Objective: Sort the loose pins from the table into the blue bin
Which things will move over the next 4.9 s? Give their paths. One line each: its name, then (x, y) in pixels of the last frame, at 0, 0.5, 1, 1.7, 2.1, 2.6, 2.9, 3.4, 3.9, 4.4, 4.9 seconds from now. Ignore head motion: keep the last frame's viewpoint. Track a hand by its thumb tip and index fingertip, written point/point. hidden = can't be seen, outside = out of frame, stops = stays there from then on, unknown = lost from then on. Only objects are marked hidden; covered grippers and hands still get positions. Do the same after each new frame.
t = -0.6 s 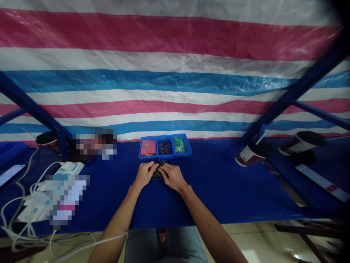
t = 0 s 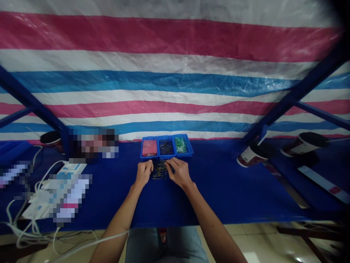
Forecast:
small metal pin: hidden (172, 168) (173, 168) (162, 166) stops
left hand: (151, 160)/(152, 172) (153, 160)/(153, 169) (155, 161)/(155, 167) (161, 167)/(161, 167) (161, 167)/(162, 168) (161, 166)/(162, 168) (161, 166)/(162, 168) (162, 167)/(162, 168) (162, 167)/(161, 171) stops
right hand: (166, 163)/(164, 163) (173, 166)/(171, 166) (175, 167)/(174, 169) (164, 166)/(162, 167) (165, 166)/(161, 166) (165, 166)/(161, 166) (165, 166)/(162, 167) (165, 166)/(165, 171) (163, 166)/(167, 174) (163, 167)/(162, 170) (164, 167)/(162, 169)

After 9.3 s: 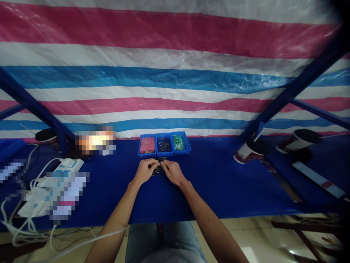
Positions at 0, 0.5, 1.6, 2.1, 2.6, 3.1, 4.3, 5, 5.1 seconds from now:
small metal pin: (160, 163) (160, 163) (160, 163) (160, 164) (162, 162) (168, 155) hidden hidden hidden
left hand: (159, 163)/(159, 166) (159, 163)/(159, 167) (158, 163)/(159, 166) (158, 163)/(159, 166) (159, 163)/(159, 166) (153, 158)/(154, 161) (154, 159)/(155, 161) (161, 165)/(161, 165) (161, 165)/(161, 165)
right hand: (162, 163)/(165, 170) (162, 164)/(161, 167) (163, 164)/(163, 168) (162, 164)/(162, 167) (164, 162)/(166, 169) (169, 155)/(167, 156) (167, 169)/(164, 172) (167, 163)/(164, 163) (167, 163)/(164, 163)

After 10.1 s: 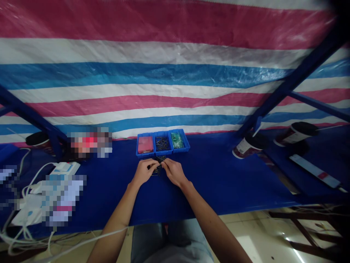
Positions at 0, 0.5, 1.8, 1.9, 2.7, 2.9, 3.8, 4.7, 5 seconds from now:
small metal pin: (160, 163) (160, 163) (160, 163) (160, 163) (160, 163) (161, 163) (160, 163) (167, 149) hidden
left hand: (159, 164)/(159, 166) (159, 163)/(159, 166) (158, 163)/(159, 166) (158, 163)/(159, 166) (158, 163)/(159, 166) (159, 163)/(159, 166) (158, 163)/(159, 166) (155, 160)/(155, 166) (153, 159)/(153, 166)
right hand: (163, 163)/(162, 166) (163, 163)/(161, 164) (163, 163)/(161, 165) (163, 163)/(162, 165) (163, 163)/(162, 165) (163, 162)/(163, 167) (163, 163)/(162, 165) (168, 149)/(166, 149) (167, 151)/(166, 151)

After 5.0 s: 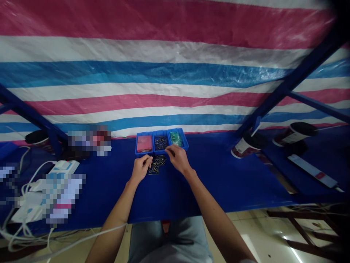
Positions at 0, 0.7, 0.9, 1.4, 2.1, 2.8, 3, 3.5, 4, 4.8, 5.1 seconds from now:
small metal pin: hidden hidden hidden (150, 174) (155, 159) stops
left hand: (152, 158)/(151, 165) (151, 157)/(151, 163) (151, 157)/(151, 163) (150, 156)/(150, 162) (155, 160)/(155, 161) (155, 161)/(157, 160) (156, 161)/(157, 161) (155, 160)/(156, 161) stops
right hand: (166, 149)/(164, 150) (151, 175)/(153, 174) (151, 175)/(152, 174) (151, 174)/(152, 175) (158, 159)/(154, 160) (161, 160)/(156, 158) (159, 161)/(155, 160) stops

